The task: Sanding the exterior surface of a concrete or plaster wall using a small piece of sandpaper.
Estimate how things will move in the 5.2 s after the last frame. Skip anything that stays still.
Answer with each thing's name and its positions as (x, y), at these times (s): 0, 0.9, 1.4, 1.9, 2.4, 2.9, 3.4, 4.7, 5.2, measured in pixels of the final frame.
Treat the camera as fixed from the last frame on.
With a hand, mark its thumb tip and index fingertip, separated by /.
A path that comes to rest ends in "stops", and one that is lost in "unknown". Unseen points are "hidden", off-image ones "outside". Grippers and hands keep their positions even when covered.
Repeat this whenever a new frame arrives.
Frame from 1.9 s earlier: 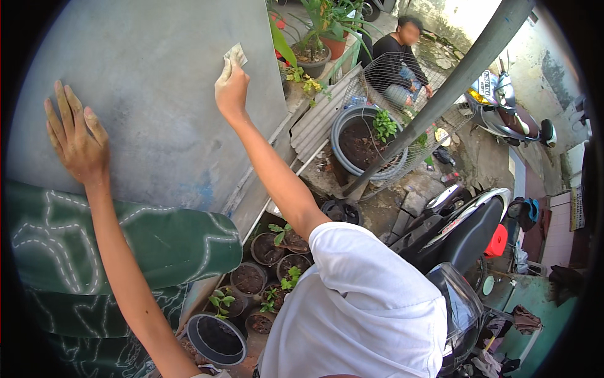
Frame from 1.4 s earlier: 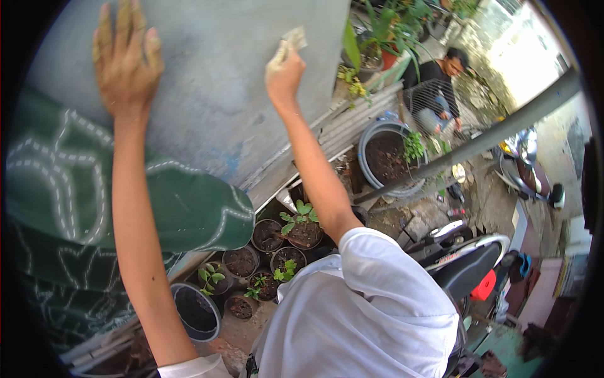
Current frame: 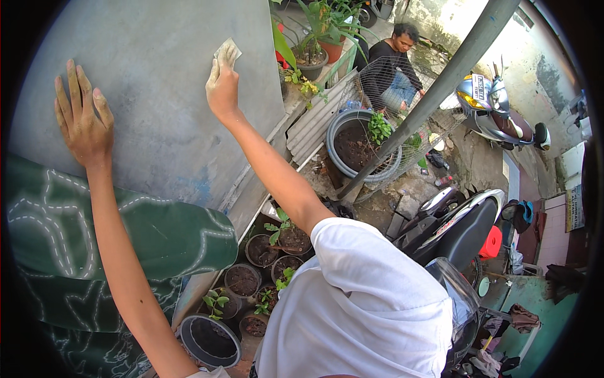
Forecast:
small folded piece of sandpaper: (228, 52) (229, 54) (231, 50) (228, 53) (237, 44) (228, 45) (202, 48) (193, 72) (178, 95)
right hand: (215, 61)/(225, 45) (216, 65)/(225, 48) (215, 64)/(226, 45) (213, 64)/(223, 47) (221, 56)/(225, 45) (203, 60)/(212, 44) (194, 59)/(198, 44) (185, 99)/(179, 72) (185, 113)/(179, 90)

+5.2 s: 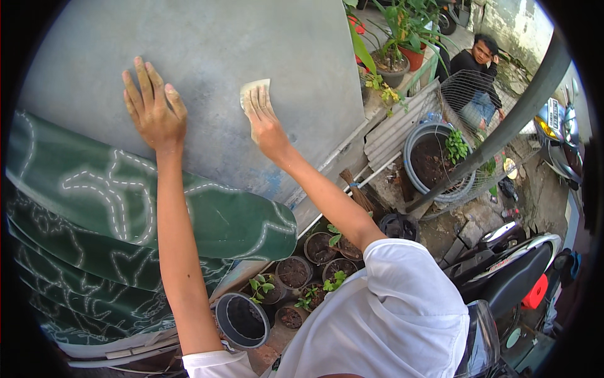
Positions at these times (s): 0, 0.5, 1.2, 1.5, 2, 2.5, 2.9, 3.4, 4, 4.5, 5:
small folded piece of sandpaper: (255, 93) (280, 92) (313, 106) (318, 114) (332, 112) (358, 98) (356, 99) (353, 77) (341, 70) (334, 49) (346, 29)
right hand: (262, 110)/(256, 88) (281, 103)/(284, 85) (308, 112)/(311, 105) (312, 116)/(311, 112) (328, 110)/(329, 108) (357, 97)/(357, 94) (354, 94)/(355, 92) (348, 79)/(349, 75) (339, 67)/(341, 60) (328, 51)/(332, 43) (334, 33)/(336, 28)

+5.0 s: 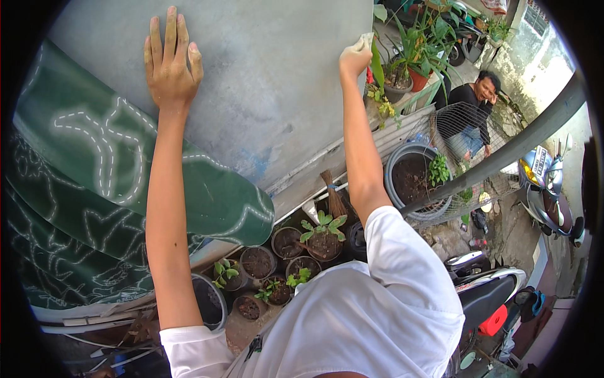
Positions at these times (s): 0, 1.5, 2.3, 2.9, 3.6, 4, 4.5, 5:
small folded piece of sandpaper: (364, 42) (263, 28) (277, 54) (265, 78) (249, 61) (261, 48) (301, 108) (301, 123)
right hand: (352, 43)/(355, 38) (260, 56)/(252, 28) (275, 76)/(266, 52) (261, 98)/(253, 75) (249, 89)/(236, 67) (257, 82)/(250, 56) (285, 115)/(292, 97) (291, 124)/(295, 120)

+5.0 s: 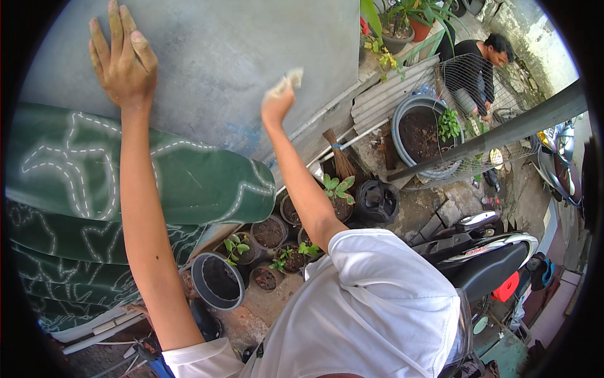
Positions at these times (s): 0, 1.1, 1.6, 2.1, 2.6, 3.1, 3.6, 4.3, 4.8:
small folded piece of sandpaper: (293, 78) (301, 112) (311, 104) (310, 102) (318, 105) (317, 100) (320, 96) (321, 105) (327, 103)
left hand: (135, 31)/outside (130, 39)/(126, 9) (128, 39)/(121, 11) (131, 35)/(127, 5) (130, 32)/(123, 4) (129, 39)/(121, 11) stops
right hand: (282, 82)/(286, 77) (297, 105)/(297, 102) (309, 101)/(306, 98) (310, 99)/(308, 97) (315, 102)/(310, 101) (313, 101)/(308, 100) (320, 93)/(317, 90) (320, 103)/(319, 101) (322, 102)/(319, 99)

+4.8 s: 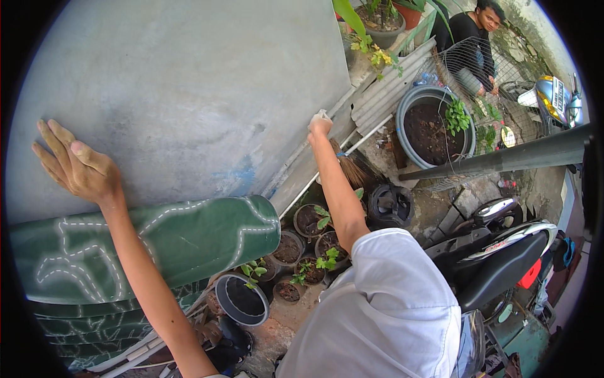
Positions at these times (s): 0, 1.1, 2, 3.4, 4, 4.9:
small folded piece of sandpaper: (321, 115) (318, 105) (335, 98) (302, 106) (307, 78) (310, 71)
left hand: (70, 145)/(55, 111) (68, 142)/(53, 110) (68, 147)/(52, 114) (79, 132)/(64, 102) (72, 139)/(54, 108) (75, 134)/(59, 102)
right hand: (316, 115)/(312, 112) (315, 102)/(311, 101) (329, 99)/(327, 97) (291, 110)/(296, 102) (291, 93)/(299, 78) (305, 79)/(312, 63)

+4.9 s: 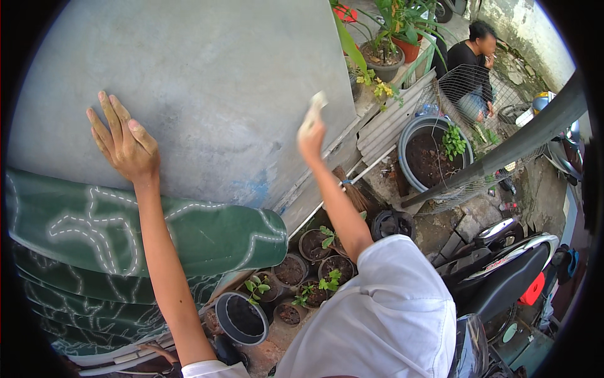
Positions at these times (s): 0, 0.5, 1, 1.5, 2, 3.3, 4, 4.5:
small folded piece of sandpaper: (318, 102) (315, 104) (319, 89) (325, 79) (324, 66) (271, 108) (247, 119) (315, 54)
right hand: (314, 109)/(320, 95) (318, 101)/(322, 90) (304, 97)/(317, 83) (308, 89)/(313, 80) (310, 73)/(320, 61) (259, 125)/(268, 99) (240, 137)/(244, 109) (302, 66)/(309, 52)

